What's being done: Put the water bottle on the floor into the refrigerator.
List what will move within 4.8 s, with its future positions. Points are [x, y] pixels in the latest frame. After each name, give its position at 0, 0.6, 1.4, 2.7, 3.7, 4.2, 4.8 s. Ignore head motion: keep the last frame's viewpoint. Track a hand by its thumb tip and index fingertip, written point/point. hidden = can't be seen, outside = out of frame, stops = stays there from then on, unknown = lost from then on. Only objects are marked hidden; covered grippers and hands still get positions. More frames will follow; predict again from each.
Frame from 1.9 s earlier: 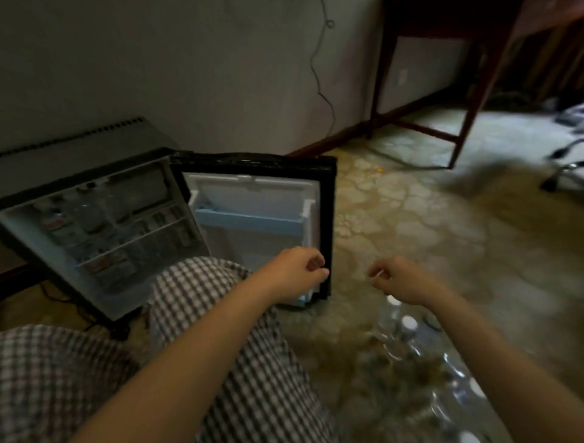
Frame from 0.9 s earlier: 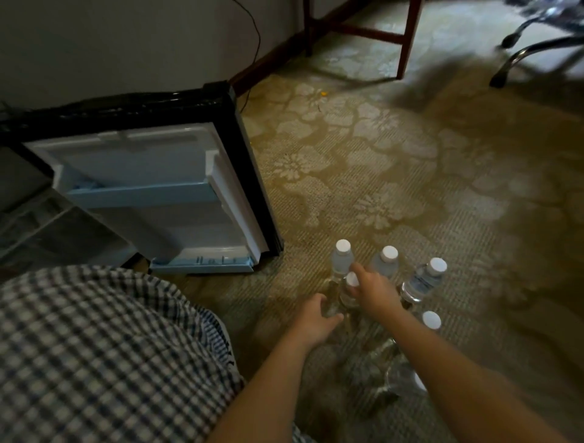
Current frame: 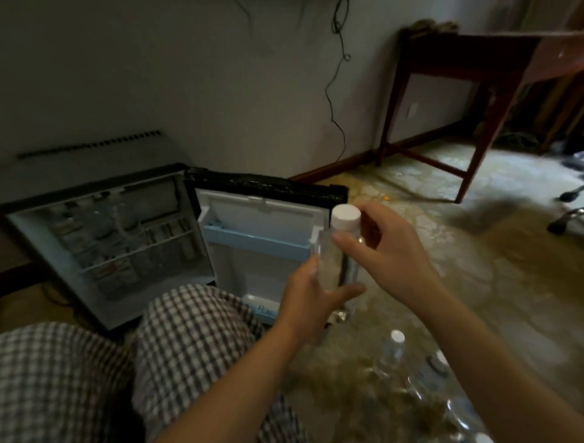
clear water bottle with white cap: [338, 263] [138, 181] [111, 219] [141, 219] [140, 212] stops
left hand: [367, 284]/[347, 259] [178, 198]/[172, 180] [131, 225]/[121, 214] [148, 223]/[144, 217] [148, 238]/[150, 248] [214, 231]/[218, 235] [369, 323]/[361, 322]
right hand: [330, 234]/[337, 219] [122, 169]/[135, 132] [98, 210]/[113, 202] [134, 205]/[146, 203] [164, 218]/[173, 216] [212, 208]/[217, 207] [375, 296]/[372, 285]

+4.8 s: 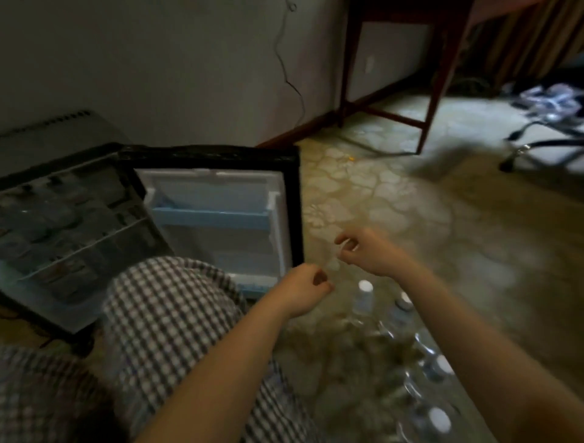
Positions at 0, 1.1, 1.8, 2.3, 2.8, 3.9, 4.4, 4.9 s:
clear water bottle with white cap: [426, 376] [429, 389] [311, 231] [111, 170] [39, 210] [92, 198] [106, 201] [113, 203]
left hand: [335, 280]/[328, 282] [415, 411]/[398, 376] [335, 256]/[322, 232] [161, 192]/[145, 169] [85, 220]/[76, 209] [111, 217]/[110, 208] [120, 214]/[123, 209] [117, 217]/[118, 209]
right hand: [339, 254]/[336, 244] [416, 363]/[434, 372] [301, 202]/[305, 191] [91, 149]/[109, 116] [15, 205]/[35, 182] [86, 196]/[93, 182] [103, 188]/[117, 181] [108, 191]/[126, 186]

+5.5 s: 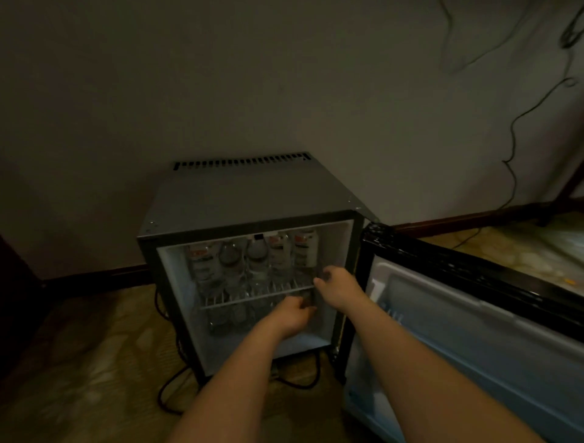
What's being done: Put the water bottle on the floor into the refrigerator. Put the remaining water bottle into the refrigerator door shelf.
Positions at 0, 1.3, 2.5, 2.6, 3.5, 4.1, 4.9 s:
clear water bottle with white cap: hidden hidden hidden hidden outside [386, 392] [376, 388]
left hand: [314, 307]/[314, 314] outside unknown
right hand: [313, 278]/[321, 272] outside unknown

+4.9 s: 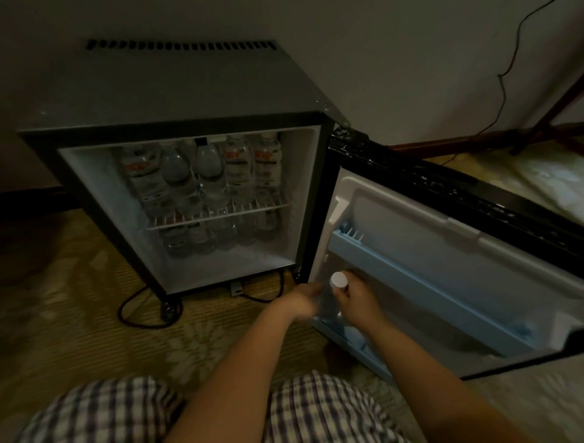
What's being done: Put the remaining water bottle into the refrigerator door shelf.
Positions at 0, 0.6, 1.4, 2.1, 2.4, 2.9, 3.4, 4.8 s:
clear water bottle with white cap: outside outside outside outside outside outside outside [359, 328]
left hand: [322, 306]/[326, 283] [375, 317]/[368, 310] outside outside outside outside outside [339, 345]/[341, 319]
right hand: [333, 289]/[334, 278] [388, 336]/[377, 324] outside outside outside outside outside [357, 322]/[366, 307]

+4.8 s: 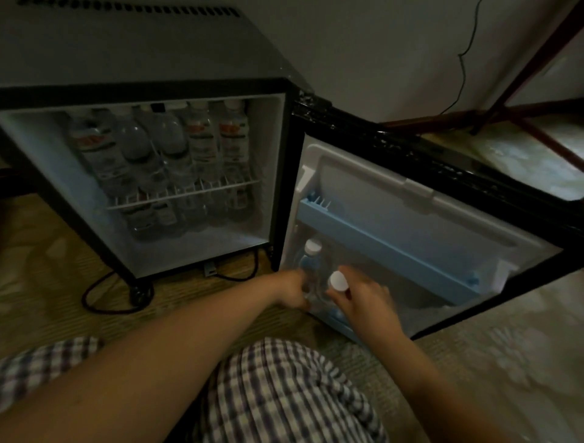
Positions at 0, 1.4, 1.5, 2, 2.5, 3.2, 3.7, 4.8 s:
clear water bottle with white cap: [330, 294] [326, 279] stops
clear water bottle with white cap: outside outside outside outside outside outside outside [355, 283]
left hand: [311, 310]/[313, 287] [363, 299]/[355, 296] [388, 310]/[374, 308] [529, 416]/[488, 386] outside outside outside [375, 302]/[365, 265]
right hand: [326, 286]/[336, 272] [370, 329]/[367, 324] [382, 343]/[379, 334] [531, 427]/[521, 413] outside outside outside [359, 270]/[365, 252]

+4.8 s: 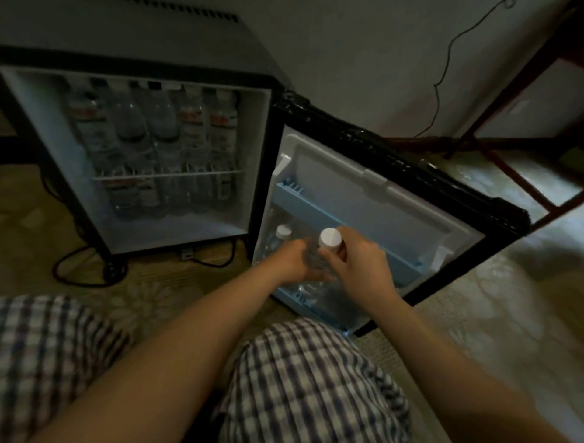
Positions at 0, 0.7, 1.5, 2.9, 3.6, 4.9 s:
clear water bottle with white cap: [318, 265] [325, 283] [325, 290] [344, 299] stops
clear water bottle with white cap: outside outside outside outside outside [443, 315]
left hand: [333, 278]/[329, 249] [316, 289]/[313, 265] [316, 297]/[322, 271] [524, 407]/[502, 390] outside [516, 376]/[505, 316]
right hand: [320, 245]/[327, 232] [326, 264]/[332, 267] [331, 276]/[336, 279] [555, 415]/[542, 410] outside [544, 323]/[559, 329]

